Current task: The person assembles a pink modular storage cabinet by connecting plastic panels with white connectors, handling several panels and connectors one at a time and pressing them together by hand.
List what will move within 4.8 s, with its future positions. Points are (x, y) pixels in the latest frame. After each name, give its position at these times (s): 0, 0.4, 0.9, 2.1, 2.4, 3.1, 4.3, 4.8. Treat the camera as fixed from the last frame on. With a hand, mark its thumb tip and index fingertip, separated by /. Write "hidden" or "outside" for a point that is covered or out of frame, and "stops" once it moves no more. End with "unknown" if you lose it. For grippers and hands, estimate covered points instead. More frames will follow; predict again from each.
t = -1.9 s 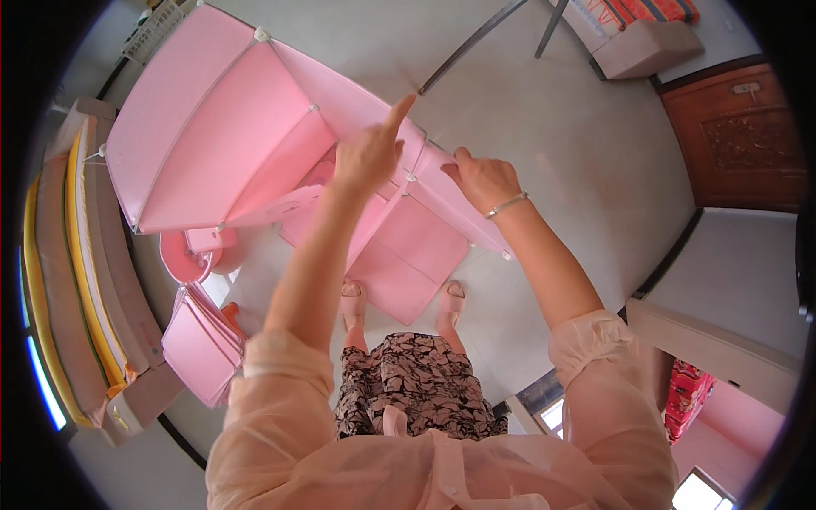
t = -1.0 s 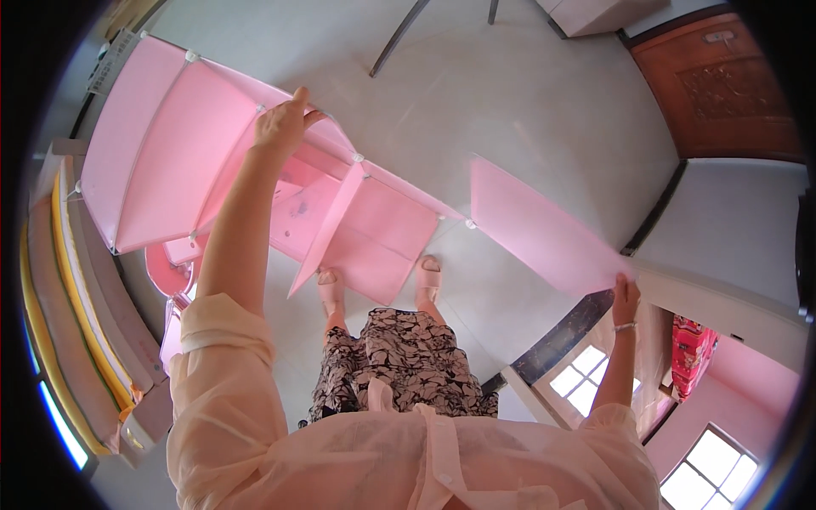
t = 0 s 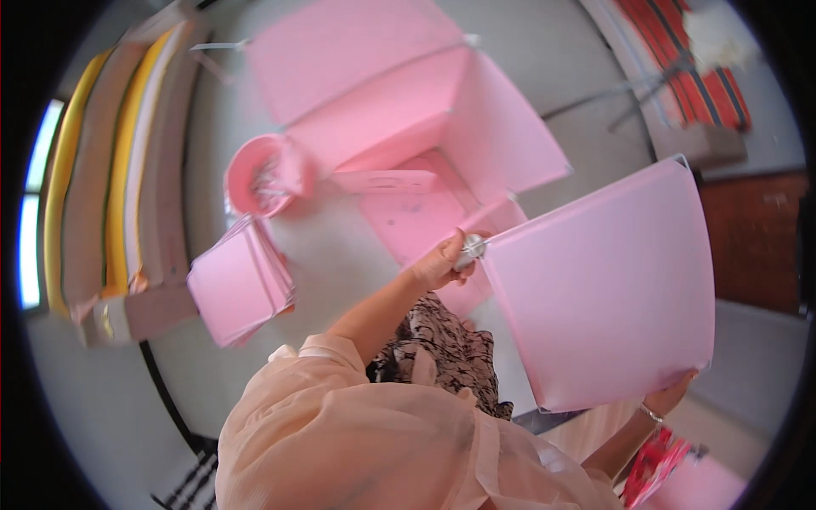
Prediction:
plain pink panel: (606, 291) (540, 309) (450, 281) (238, 264) (263, 290) (181, 216) stops
white round connector: (472, 247) (398, 289) (334, 304) hidden hidden hidden hidden hidden
wire door frame with pink strip: (214, 57) (214, 57) (214, 57) (214, 57) (214, 57) (214, 57) (214, 57) (197, 63)
left hand: (458, 228)/(485, 239) (397, 269)/(407, 283) (314, 284)/(328, 291) (230, 334)/(239, 333) (232, 349)/(236, 352) (248, 187)/(255, 194) (301, 111)/(304, 134) (239, 63)/(238, 58)
right hand: (697, 372)/(689, 353) (703, 314)/(691, 289) (636, 302)/(625, 285) (270, 282)/(274, 277) (296, 304)/(301, 306) (325, 123)/(318, 135) (340, 101)/(337, 121) (342, 105)/(340, 127)

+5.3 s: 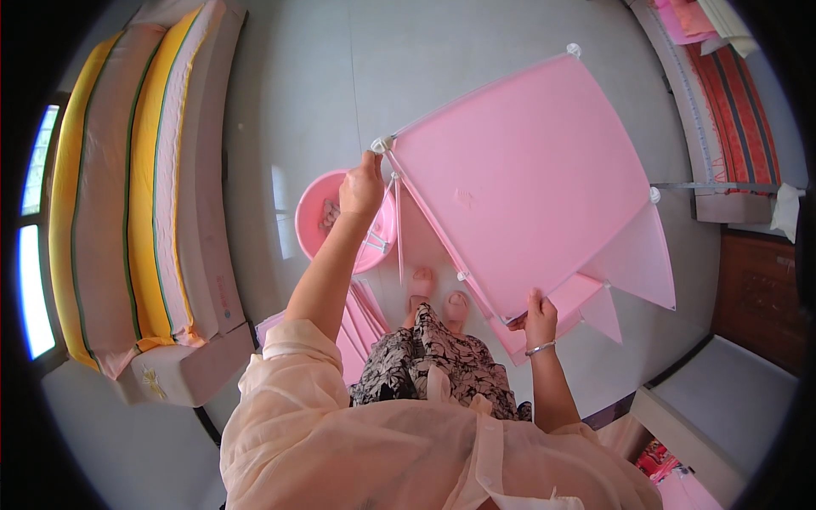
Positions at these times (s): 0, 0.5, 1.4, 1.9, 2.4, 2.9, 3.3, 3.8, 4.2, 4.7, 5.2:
large pink panel with a scuff mark: (523, 185) (532, 170) (576, 152) (577, 158) (567, 172) (562, 160) (541, 131) (561, 140) (562, 134) (592, 159) (585, 150)
wire door frame with pink strip: (386, 204) (365, 214) (393, 216) stops
large plain pink panel: hidden hidden (600, 212) (591, 224) (578, 244) (565, 265) (556, 231) (581, 227) (592, 226) (579, 229) (583, 236)
left hand: (379, 156)/(373, 163) (393, 160)/(386, 152) (497, 221)/(497, 234) (521, 260)/(523, 266) (523, 279)/(521, 290) (506, 265)/(508, 273) (466, 232)/(464, 234) (498, 238)/(493, 241) (503, 239)/(498, 245) (520, 249)/(516, 254) (513, 237)/(507, 248)
right hand: (536, 287)/(525, 302) (541, 264)/(527, 276) (540, 257)/(528, 265) (532, 289)/(537, 276) (504, 303)/(525, 278) (524, 308)/(542, 286) (515, 311)/(530, 289) (548, 307)/(555, 293) (557, 303)/(561, 294) (528, 304)/(538, 284) (548, 309)/(553, 300)

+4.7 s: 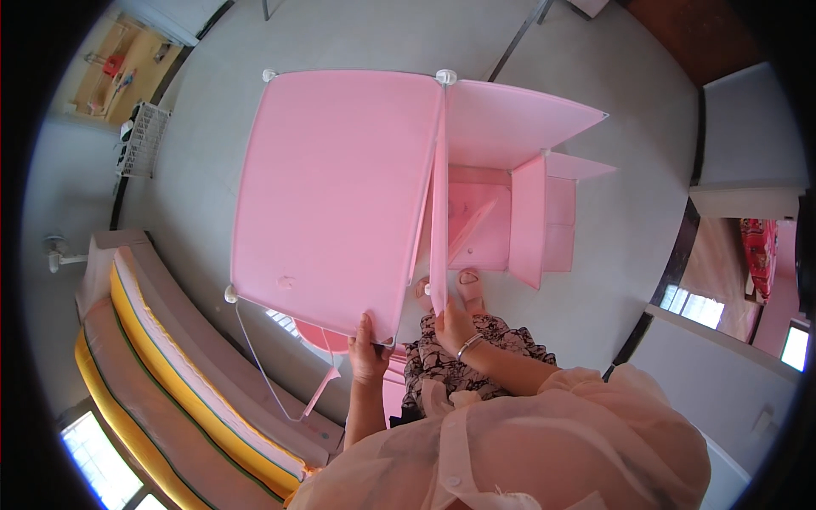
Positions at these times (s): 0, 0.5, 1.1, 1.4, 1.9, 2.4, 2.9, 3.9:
large pink panel with a scuff mark: (335, 198) (323, 198) (304, 198) (343, 217) stops
large plain pink panel: (440, 210) (445, 216) (422, 209) (407, 219) (406, 248) (398, 256) (418, 270) (427, 228)
pink door panel with cartoon girl: (469, 229) (469, 229) (469, 229) (469, 229) (453, 253) (456, 293) (468, 294) (515, 350)
plain pink panel: hidden hidden (435, 233) (435, 233) (435, 233) (435, 233) (451, 259) (531, 325)
white round connector: (427, 289) (427, 289) (427, 289) (427, 289) (427, 289) (427, 289) (446, 305) (518, 356)
left hand: (364, 316)/(371, 316) (353, 311)/(359, 319) (352, 318)/(370, 311) (400, 328)/(395, 323) (405, 330)/(403, 329) (393, 314)/(391, 314) (420, 307)/(418, 308) (433, 274)/(418, 268)
right hand: (445, 318)/(442, 294) (466, 309)/(468, 294) (420, 318)/(428, 299) (439, 351)/(437, 335) (447, 266)/(445, 261) (458, 309)/(456, 306) (497, 308)/(496, 305) (542, 358)/(543, 355)

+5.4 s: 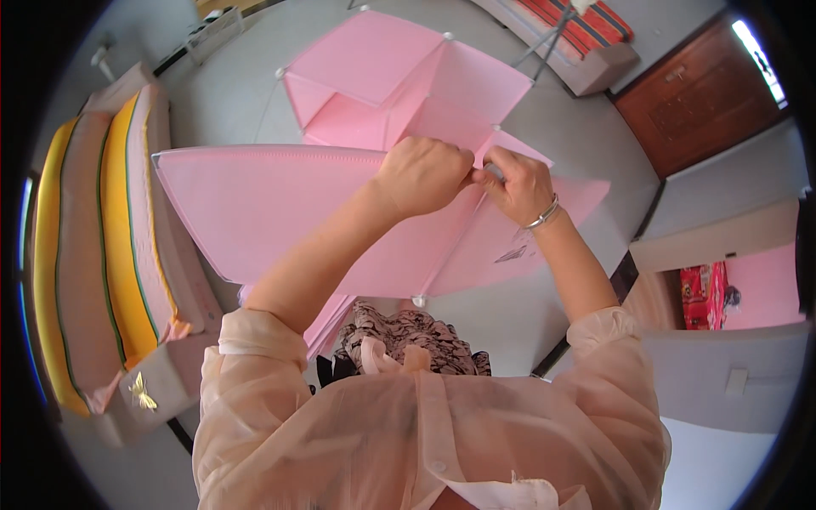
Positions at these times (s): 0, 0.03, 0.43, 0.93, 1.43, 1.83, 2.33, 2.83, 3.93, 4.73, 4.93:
pink door panel with cartoon girl: (513, 242) (508, 242) (506, 244) (534, 217) (546, 271) (514, 273) (465, 262) (408, 257) (359, 283) (316, 289) (311, 288)
plain pink panel: (312, 217) (305, 226) (299, 269) (282, 227) (258, 253) (285, 285) (293, 284) (259, 276) (259, 276) hidden hidden
white round connector: (492, 172) (483, 169) (515, 151) (632, 149) (611, 197) (563, 193) (480, 175) (402, 185) (393, 158) (413, 267) (404, 279)
white round connector: (420, 301) (418, 311) (420, 336) (437, 254) (453, 296) (420, 315) (364, 307) (274, 302) (271, 360) (319, 351) (306, 350)
left hand: (471, 177)/(449, 172) (466, 177)/(444, 172) (405, 159)/(375, 168) (194, 164)/(201, 180) (168, 289)/(182, 290) (237, 347)/(241, 338) (275, 343)/(279, 344) (368, 255)/(357, 264) (317, 293)/(314, 299) (279, 305)/(286, 309) (274, 309)/(273, 313)
right hand: (473, 175)/(489, 163) (467, 169)/(485, 164) (528, 128)/(515, 141) (651, 143)/(637, 141) (625, 185)/(616, 188) (572, 182)/(561, 187) (488, 157)/(480, 170) (386, 173)/(398, 180) (386, 144)/(389, 156) (406, 254)/(409, 264) (396, 264)/(401, 275)

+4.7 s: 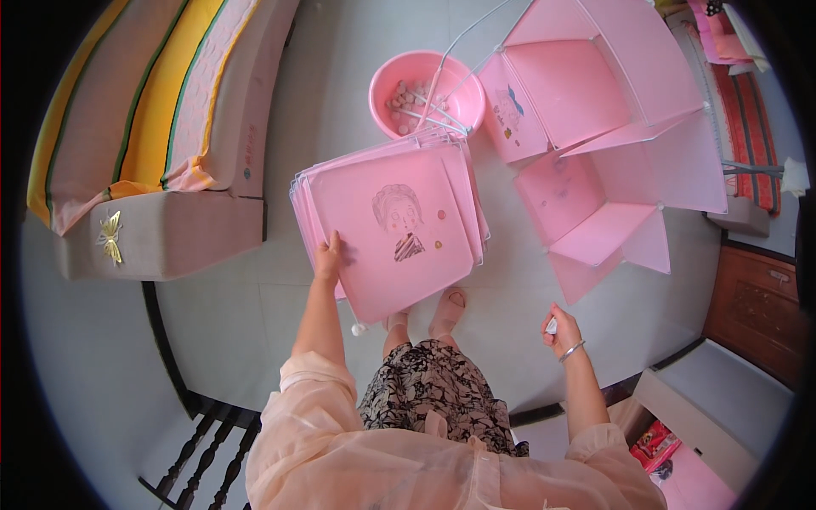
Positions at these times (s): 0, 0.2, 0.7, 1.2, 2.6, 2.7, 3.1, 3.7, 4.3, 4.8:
large plain pink panel: (625, 135) (625, 135) (625, 135) (625, 135) (656, 91) (658, 95) (667, 111) (661, 145) (633, 144) (628, 180)
pink door panel with cartoon girl: (393, 229) (385, 221) (394, 188) stops
white round connector: (551, 326) (529, 328) (505, 199) hidden hidden hidden hidden hidden hidden hidden
white round connector: (358, 329) (337, 306) (343, 292) hidden hidden hidden hidden hidden hidden hidden
plain pink square panel: (602, 232) (602, 232) (602, 232) (602, 232) (616, 199) (615, 203) (613, 207) (609, 215) (591, 203) (591, 203)
left hand: (337, 231)/(342, 239) (324, 226)/(319, 228) (385, 303)/(379, 299) (384, 294)/(383, 295) (672, 87)/(679, 80) (675, 92)/(682, 85) (678, 118)/(688, 113) (663, 196)/(663, 192) (615, 197)/(609, 196) (584, 195)/(573, 196)
right hand: (554, 303)/(549, 318) (534, 304)/(529, 320) (514, 194)/(506, 201) (531, 313)/(525, 316) (618, 218)/(613, 227) (621, 223)/(614, 231) (629, 231)/(621, 239) (625, 239)/(618, 246) (640, 171)/(632, 177) (640, 189)/(633, 198)

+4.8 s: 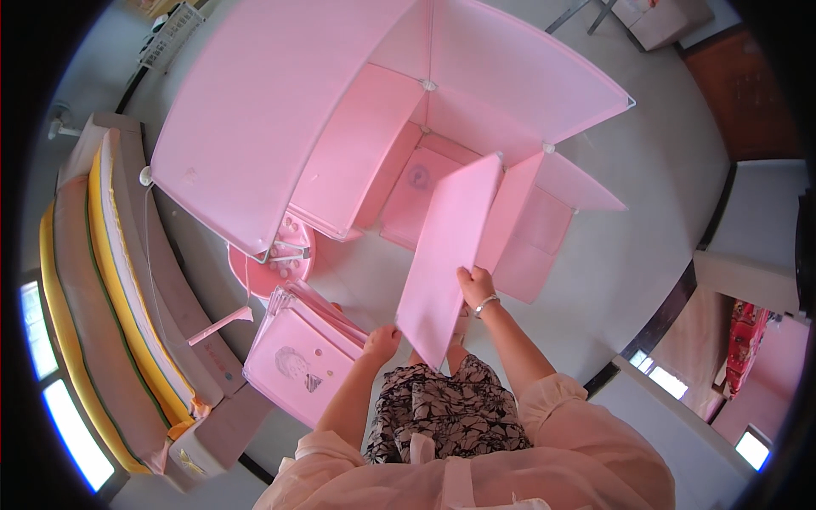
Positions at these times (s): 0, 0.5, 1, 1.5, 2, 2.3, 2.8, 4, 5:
large pink panel with a scuff mark: (261, 108) (261, 108) (261, 108) (261, 108) (261, 108) (261, 108) (261, 108) (210, 110) (227, 128)
large plain pink panel: (449, 255) (474, 270) (408, 396) (303, 384) (271, 378) stops
plain pink square panel: (510, 210) (510, 210) (510, 210) (510, 210) (510, 210) (510, 210) (510, 210) (478, 246) (478, 245)
left hand: (399, 331)/(395, 334) (382, 356)/(382, 358) (306, 402)/(338, 395) (286, 450)/(281, 434) (287, 430)/(281, 424) (284, 403)/(278, 396) (277, 322)/(274, 314) (190, 255)/(202, 249) (241, 265)/(255, 269)
right hand: (460, 267)/(464, 276) (498, 338)/(501, 350) (445, 423)/(428, 412) (322, 422)/(312, 417) (367, 402)/(370, 400) (415, 387)/(418, 385) (476, 359)/(474, 358) (445, 319)/(460, 320) (474, 310)/(477, 315)

